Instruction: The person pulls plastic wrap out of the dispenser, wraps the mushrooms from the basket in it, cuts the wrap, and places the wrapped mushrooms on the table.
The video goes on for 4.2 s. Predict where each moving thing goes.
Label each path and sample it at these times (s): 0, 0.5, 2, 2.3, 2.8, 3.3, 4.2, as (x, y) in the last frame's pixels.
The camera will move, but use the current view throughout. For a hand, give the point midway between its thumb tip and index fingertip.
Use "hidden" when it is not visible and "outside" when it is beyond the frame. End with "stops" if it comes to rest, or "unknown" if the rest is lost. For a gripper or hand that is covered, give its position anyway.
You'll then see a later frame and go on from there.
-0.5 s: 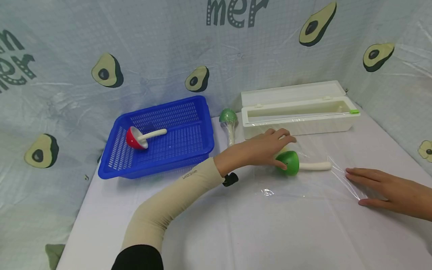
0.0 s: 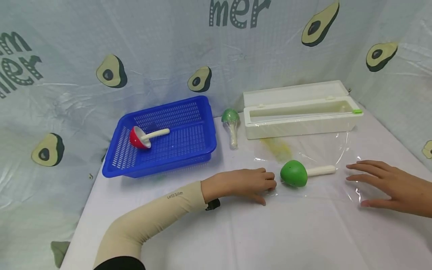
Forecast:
green-capped toy mushroom: (305, 173) (305, 173) (293, 141) (293, 141) (295, 142) (301, 147) (304, 144)
clear plastic wrap sheet: (308, 164) (310, 163) (309, 136) (309, 138) (310, 140) (312, 137) (313, 136)
left hand: (265, 197) (265, 188) (262, 124) (265, 126) (272, 132) (282, 137) (289, 147)
right hand: (349, 195) (359, 201) (348, 131) (346, 132) (343, 132) (342, 124) (343, 119)

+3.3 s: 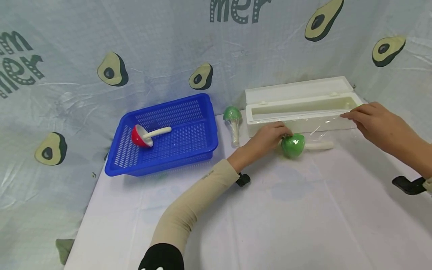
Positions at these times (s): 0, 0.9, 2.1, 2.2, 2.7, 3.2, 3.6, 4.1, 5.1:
left hand: (285, 136) (292, 145) (290, 147) (292, 144) (291, 136) (296, 134) (293, 138) (289, 144) (288, 140)
right hand: (347, 121) (348, 117) (317, 150) (319, 149) (317, 149) (317, 151) (317, 149) (314, 151) (330, 152)

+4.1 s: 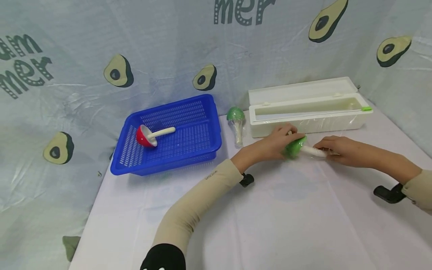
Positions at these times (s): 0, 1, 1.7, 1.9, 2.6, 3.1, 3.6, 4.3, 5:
green-capped toy mushroom: (303, 149) (311, 148) (310, 147) (311, 145) (317, 132) (316, 132) (317, 121) (315, 97) (313, 93)
clear plastic wrap sheet: (313, 140) (316, 140) (317, 139) (318, 138) (322, 132) (320, 132) (322, 123) (319, 100) (319, 94)
left hand: (292, 146) (292, 141) (297, 148) (297, 145) (292, 136) (289, 134) (289, 122) (290, 104) (298, 96)
right hand: (317, 154) (334, 155) (334, 152) (336, 150) (344, 133) (343, 129) (345, 119) (340, 96) (339, 86)

